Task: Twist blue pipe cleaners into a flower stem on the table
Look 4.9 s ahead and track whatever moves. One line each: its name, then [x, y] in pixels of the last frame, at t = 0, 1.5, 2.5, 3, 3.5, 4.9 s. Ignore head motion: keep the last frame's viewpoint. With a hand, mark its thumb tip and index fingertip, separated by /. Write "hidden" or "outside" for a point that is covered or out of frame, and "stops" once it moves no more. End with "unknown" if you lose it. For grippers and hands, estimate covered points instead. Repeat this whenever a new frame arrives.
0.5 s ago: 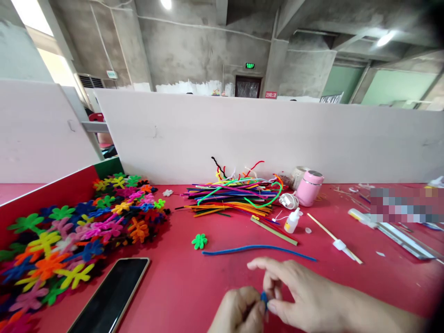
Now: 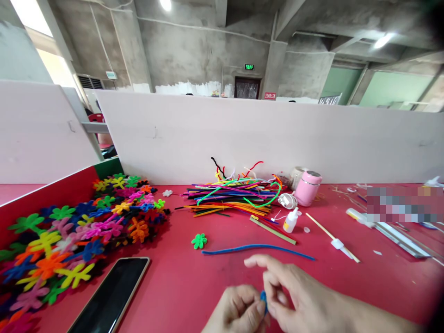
blue pipe cleaner flower with stem: [264, 301] [245, 272] [245, 273] [245, 270] [246, 277] [242, 273]
left hand: [268, 299]/[268, 325] [253, 275]/[254, 294] [243, 271]/[243, 275] [244, 269]/[245, 272] [248, 275]/[247, 281] [239, 265]/[239, 273]
right hand: [273, 306]/[245, 270] [252, 264]/[248, 246] [248, 272]/[245, 249] [248, 272]/[247, 248] [252, 264]/[251, 245] [247, 287]/[242, 257]

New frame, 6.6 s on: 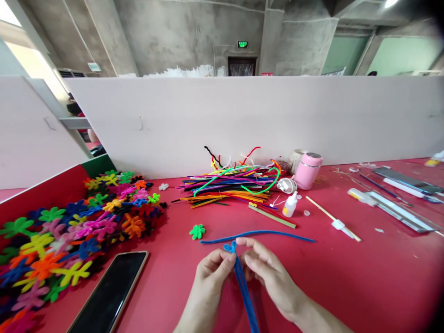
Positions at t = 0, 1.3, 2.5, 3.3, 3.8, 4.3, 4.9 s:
blue pipe cleaner flower with stem: [234, 253] [242, 265] [236, 264] stops
left hand: [237, 257]/[236, 263] [245, 262]/[244, 275] [242, 257]/[245, 264] [244, 257]/[242, 270] [244, 261]/[242, 270] [239, 256]/[237, 264] [242, 260]/[240, 277]
right hand: [246, 258]/[239, 246] [247, 259]/[246, 234] [241, 274]/[237, 244] [248, 257]/[249, 230] [248, 255]/[250, 229] [249, 256]/[246, 234] [246, 264]/[242, 241]

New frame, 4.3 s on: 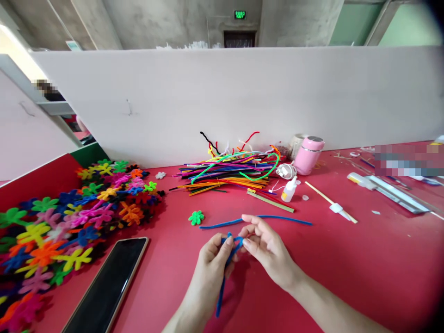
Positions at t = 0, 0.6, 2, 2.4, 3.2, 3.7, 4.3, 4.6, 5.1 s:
left hand: [236, 240]/[235, 247] [240, 244]/[237, 259] [241, 258]/[240, 266] [239, 260]/[238, 270] [235, 245]/[236, 249] [237, 243]/[238, 251] [241, 244]/[238, 255] stops
right hand: [246, 240]/[244, 219] [243, 247]/[239, 226] [246, 247]/[240, 228] [247, 250]/[238, 232] [245, 253]/[238, 231] [244, 250]/[238, 233] [245, 247]/[240, 228] stops

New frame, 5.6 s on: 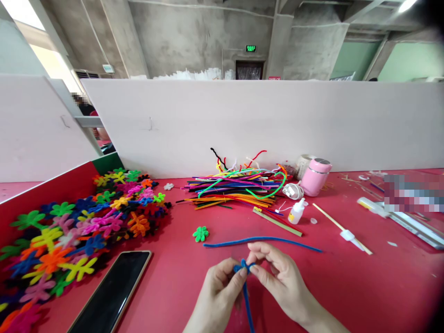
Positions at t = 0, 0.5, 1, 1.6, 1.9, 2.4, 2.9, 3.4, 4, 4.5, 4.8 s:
right hand: [254, 268]/[249, 251] [258, 256]/[253, 240] [254, 260]/[250, 244] [254, 270]/[250, 249] [255, 267]/[251, 249] [254, 266]/[251, 250] [258, 262]/[253, 242] [255, 267]/[252, 244] [254, 267]/[250, 249] [254, 263]/[249, 243] [252, 265]/[248, 248]

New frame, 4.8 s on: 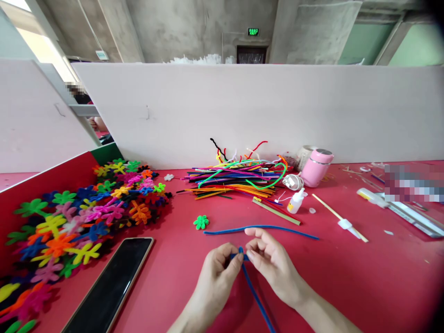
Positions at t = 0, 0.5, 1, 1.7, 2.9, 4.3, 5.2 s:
blue pipe cleaner flower with stem: [243, 256] [239, 255] [241, 262] [244, 266] [244, 266] [242, 272] [245, 260]
left hand: [245, 254]/[242, 268] [242, 251]/[238, 266] [244, 257]/[244, 265] [249, 267]/[244, 276] [245, 260]/[239, 271] [242, 269]/[241, 272] [249, 260]/[246, 273]
right hand: [250, 250]/[247, 235] [253, 260]/[244, 235] [253, 261]/[234, 249] [257, 269]/[242, 248] [261, 263]/[247, 246] [256, 270]/[241, 257] [255, 262]/[251, 231]

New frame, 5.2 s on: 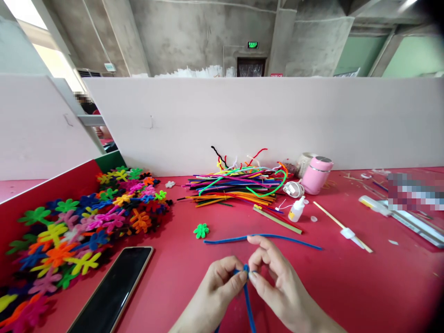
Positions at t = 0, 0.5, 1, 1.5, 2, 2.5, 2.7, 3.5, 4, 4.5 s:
blue pipe cleaner flower with stem: [246, 272] [249, 272] [250, 274] [241, 263] [243, 263] [242, 267] [241, 268] [246, 262] [246, 267] [245, 272]
left hand: [250, 272]/[247, 286] [253, 271]/[253, 288] [255, 270]/[256, 285] [242, 259]/[244, 267] [244, 259]/[247, 281] [240, 255]/[244, 275] [244, 258]/[246, 284] [244, 266]/[245, 283] [245, 271]/[244, 288] [247, 263]/[243, 286]
right hand: [256, 273]/[252, 241] [253, 268]/[249, 245] [253, 257]/[250, 238] [248, 264]/[232, 267] [246, 266]/[242, 292] [247, 271]/[249, 298] [247, 274]/[250, 301] [249, 268]/[253, 291] [248, 276]/[257, 298] [250, 273]/[257, 298]

